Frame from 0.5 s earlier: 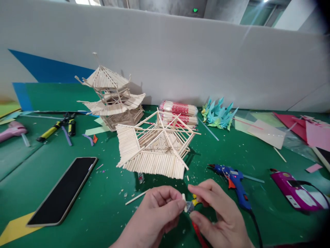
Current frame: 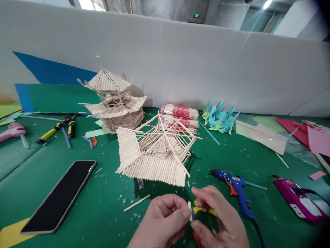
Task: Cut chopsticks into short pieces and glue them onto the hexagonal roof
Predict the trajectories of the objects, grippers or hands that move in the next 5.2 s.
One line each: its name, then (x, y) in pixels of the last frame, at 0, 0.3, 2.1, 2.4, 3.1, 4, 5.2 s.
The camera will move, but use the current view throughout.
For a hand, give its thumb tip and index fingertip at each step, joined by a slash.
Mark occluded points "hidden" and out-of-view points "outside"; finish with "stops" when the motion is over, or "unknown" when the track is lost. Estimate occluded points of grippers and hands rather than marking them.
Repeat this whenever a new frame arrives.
short chopstick piece: (190, 210) (181, 208) (183, 205) (183, 204) (184, 202) (189, 202) (188, 182)
left hand: (191, 207)/(186, 217) (186, 212)/(180, 219) (177, 208)/(183, 211) (178, 207)/(183, 211) (180, 204)/(184, 210) (193, 206)/(186, 215) (177, 187)/(178, 196)
right hand: (197, 218)/(193, 196) (232, 187)/(239, 183) unknown

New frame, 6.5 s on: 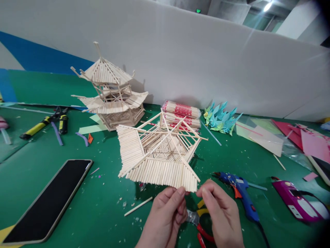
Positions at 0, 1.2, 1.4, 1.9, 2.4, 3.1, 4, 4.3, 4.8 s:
left hand: (185, 187)/(180, 207) (193, 191)/(186, 204) (193, 192)/(186, 204) (194, 192)/(186, 204) (194, 192)/(188, 204) (194, 193)/(187, 204) (195, 193)/(187, 203) (195, 193)/(188, 202) (194, 194)/(190, 202)

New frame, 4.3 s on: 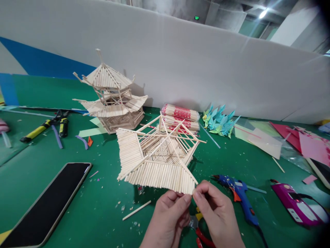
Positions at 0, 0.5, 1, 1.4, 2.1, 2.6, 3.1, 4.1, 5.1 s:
short chopstick piece: (194, 188) (194, 188) (194, 188) (194, 188) (194, 188) (216, 218) (217, 213) (199, 191) (200, 190)
left hand: (193, 195)/(186, 205) (192, 197)/(188, 205) (177, 246)/outside (143, 210)/(142, 207) (176, 226)/(182, 225) (211, 213)/(205, 226) (213, 213)/(206, 223) (192, 193)/(193, 205) (195, 194)/(193, 207)
right hand: (195, 191)/(195, 203) (203, 190)/(199, 203) (221, 202)/(217, 200) (214, 204)/(213, 198) (195, 188)/(196, 193) (210, 205)/(207, 209) (208, 209)/(205, 212) (196, 188)/(197, 198) (195, 188)/(197, 198)

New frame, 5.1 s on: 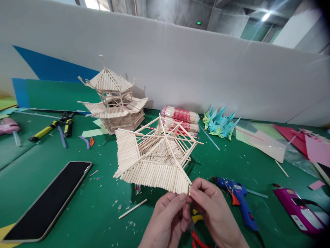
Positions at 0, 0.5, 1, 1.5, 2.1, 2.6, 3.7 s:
short chopstick piece: (189, 189) (189, 190) (189, 190) (189, 190) (189, 190) (189, 190) (196, 191)
long chopstick piece: (133, 209) (133, 209) (133, 209) (133, 209) (133, 209) (133, 209) (141, 205)
left hand: (188, 194)/(185, 207) (187, 192)/(186, 207) (187, 193)/(185, 208) (188, 194)/(184, 209) (186, 193)/(183, 209) (191, 197)/(187, 208) (138, 210)/(141, 204)
right hand: (188, 188)/(191, 198) (188, 186)/(190, 200) (189, 187)/(189, 202) (189, 189)/(190, 202) (189, 187)/(189, 199) (189, 187)/(191, 198) (198, 188)/(198, 199)

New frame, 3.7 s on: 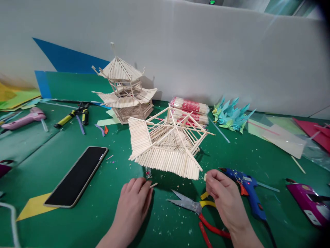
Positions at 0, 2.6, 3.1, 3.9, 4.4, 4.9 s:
long chopstick piece: (152, 186) (204, 192) (202, 193) (203, 194) (205, 194) (201, 213)
left hand: (150, 190)/(151, 186) (201, 191)/(196, 206) (200, 189)/(197, 205) (200, 178)/(203, 190) (200, 178)/(205, 189) (196, 201)/(195, 210)
right hand: (207, 175)/(206, 185) (201, 176)/(200, 189) (201, 174)/(201, 186) (202, 173)/(200, 187) (203, 173)/(200, 187) (235, 186)/(232, 182)

